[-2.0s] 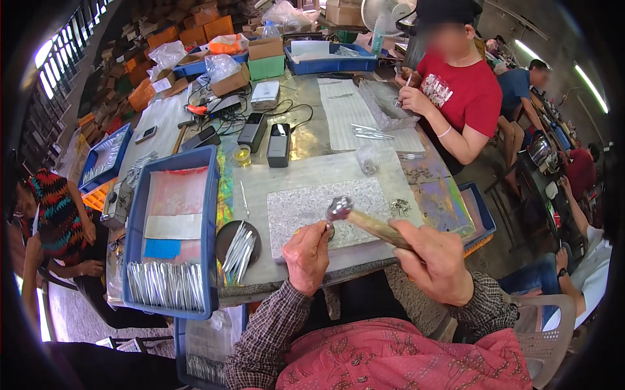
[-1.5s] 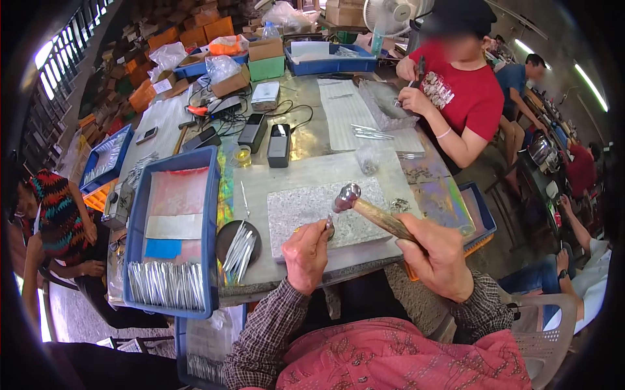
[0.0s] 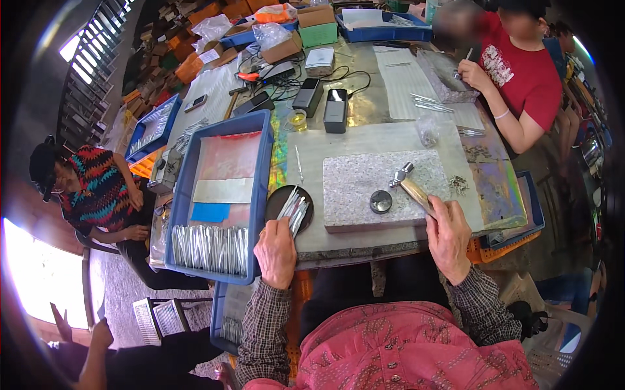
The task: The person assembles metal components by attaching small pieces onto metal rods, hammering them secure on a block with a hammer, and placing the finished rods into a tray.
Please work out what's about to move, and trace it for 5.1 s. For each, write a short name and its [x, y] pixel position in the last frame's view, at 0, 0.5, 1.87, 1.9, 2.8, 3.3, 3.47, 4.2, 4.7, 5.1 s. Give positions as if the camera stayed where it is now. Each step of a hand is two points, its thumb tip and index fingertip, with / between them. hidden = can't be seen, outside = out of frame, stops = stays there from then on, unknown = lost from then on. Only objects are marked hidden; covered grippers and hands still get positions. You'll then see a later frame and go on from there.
thin silver metal rod: hidden hidden [218, 247] [219, 243] [327, 202] [334, 203] [336, 203] [339, 204] [349, 212] [359, 222]
left hand: [285, 232]/[287, 221] [283, 235]/[284, 230] [224, 248]/[224, 240] [226, 246]/[226, 237] [336, 206]/[337, 205] [342, 208]/[342, 204] [342, 208]/[342, 205] [345, 214]/[341, 212] [364, 222]/[363, 213] [369, 231]/[371, 222]
right hand: [432, 220]/[434, 196] [430, 220]/[431, 197] [440, 211]/[447, 199] [445, 206]/[452, 196] [453, 202]/[454, 200] [451, 203]/[453, 200] [449, 202]/[451, 198] [459, 204]/[462, 198] [423, 231]/[426, 227] [395, 245]/[399, 241]

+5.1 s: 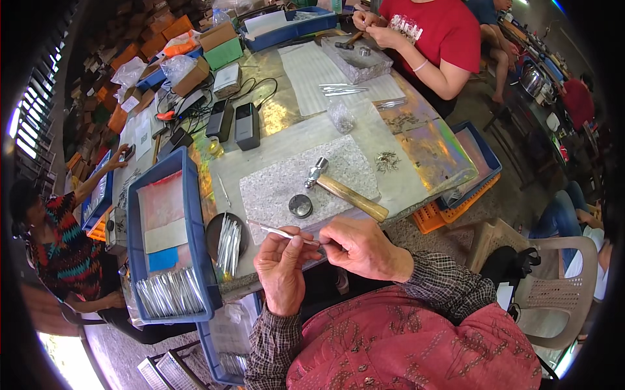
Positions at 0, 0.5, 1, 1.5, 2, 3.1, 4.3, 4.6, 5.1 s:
wooden-handled ball-peen hammer: [346, 193] [346, 193] [346, 193] [346, 193] [343, 192] [349, 180] [332, 189] [349, 192] [422, 161]
thin silver metal rod: [283, 233] [284, 235] [283, 236] [278, 231] [262, 207] [293, 201] [300, 198] stops
left hand: [295, 239]/[296, 230] [295, 239]/[295, 230] [299, 241]/[297, 233] [293, 235]/[292, 229] [277, 209]/[277, 203] [300, 208]/[297, 201] stops
right hand: [328, 245]/[328, 240] [328, 245]/[329, 241] [326, 243]/[326, 236] [320, 241]/[323, 236] [359, 212]/[358, 197] [373, 199]/[371, 180] [370, 218]/[361, 188] [375, 220]/[366, 190] [394, 214]/[386, 177]

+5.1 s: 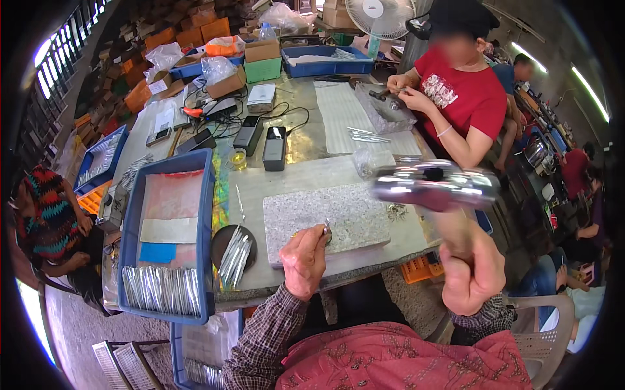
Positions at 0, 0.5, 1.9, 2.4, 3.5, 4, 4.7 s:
wooden-handled ball-peen hammer: [449, 216] [382, 225] [374, 227] [367, 224] [360, 228] stops
thin silver metal rod: [324, 228] [326, 229] [291, 226] [271, 245] [258, 263] [252, 270] [244, 276]
left hand: [326, 237]/[324, 228] [327, 238]/[325, 228] [312, 236]/[310, 233] [281, 252]/[284, 242] [264, 270]/[261, 262] [254, 275]/[255, 271] [244, 281]/[244, 275]
right hand: [421, 254]/[423, 225] [402, 251]/[404, 228] [388, 247]/[393, 230] [383, 242]/[386, 225] [374, 249]/[378, 232] stops

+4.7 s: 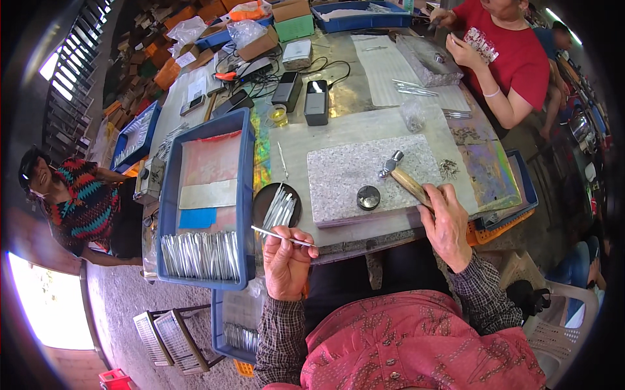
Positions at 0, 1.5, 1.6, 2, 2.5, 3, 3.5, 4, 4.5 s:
thin silver metal rod: [284, 237] [272, 235] [271, 231] [275, 217] hidden hidden hidden hidden hidden
bundle of silver metal rods: [279, 212] [279, 212] [279, 212] [279, 212] [281, 207] [279, 204] [277, 202] [268, 193] [253, 208]
left hand: [284, 242]/[285, 236] [276, 238]/[276, 231] [283, 235]/[282, 229] [269, 232]/[270, 226] [284, 227]/[272, 208] [279, 220]/[271, 207] [280, 214]/[270, 202] [277, 202]/[269, 195] [271, 194]/[264, 190]

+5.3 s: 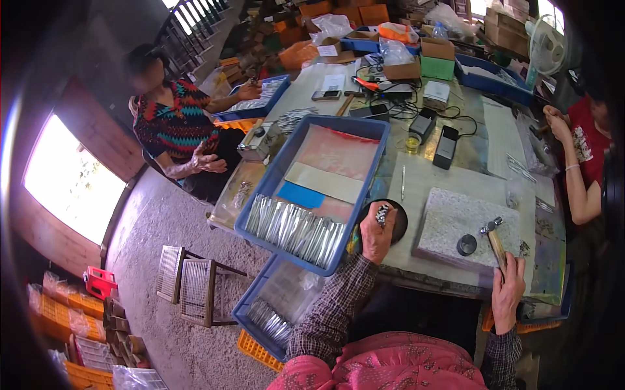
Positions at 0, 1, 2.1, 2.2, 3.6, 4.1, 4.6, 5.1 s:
wooden-handled ball-peen hammer: [497, 247] [501, 243] [506, 242] [506, 242] [512, 256] stops
bundle of silver metal rods: [382, 215] [280, 295] [264, 312] [265, 311] hidden hidden hidden hidden
left hand: [394, 210]/[389, 209] [289, 294]/[284, 291] [274, 318]/[269, 310] [275, 318]/[269, 310] [321, 298]/[321, 290] [331, 305]/[332, 298] [331, 307]/[333, 301] [336, 308]/[338, 302]
right hand: [499, 271]/[509, 253] [507, 263]/[515, 246] [515, 259]/[521, 244] [515, 259]/[521, 244] [517, 266]/[518, 225] unknown

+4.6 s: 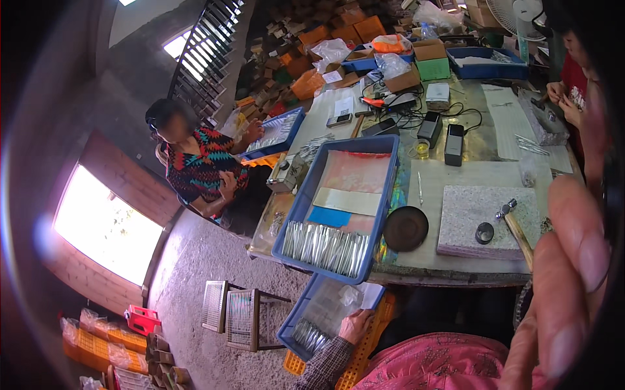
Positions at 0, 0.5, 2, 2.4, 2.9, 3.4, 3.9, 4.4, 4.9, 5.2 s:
left hand: [371, 318]/[372, 312] [375, 318]/[376, 313] [380, 318]/[380, 312] [381, 319]/[379, 316] [382, 320]/[382, 315] [385, 318]/[383, 316] [384, 319]/[383, 315] [378, 318]/[378, 313] [378, 315]/[379, 308] [378, 312]/[380, 305]
right hand: [605, 218]/[523, 137] [606, 202]/[520, 128] [605, 173]/[525, 116] [607, 172]/[531, 117] [603, 171]/[529, 118] [597, 163]/[525, 116] [601, 168]/[526, 118] [584, 256]/[532, 142] [534, 258]/[513, 216] [525, 261]/[511, 233]

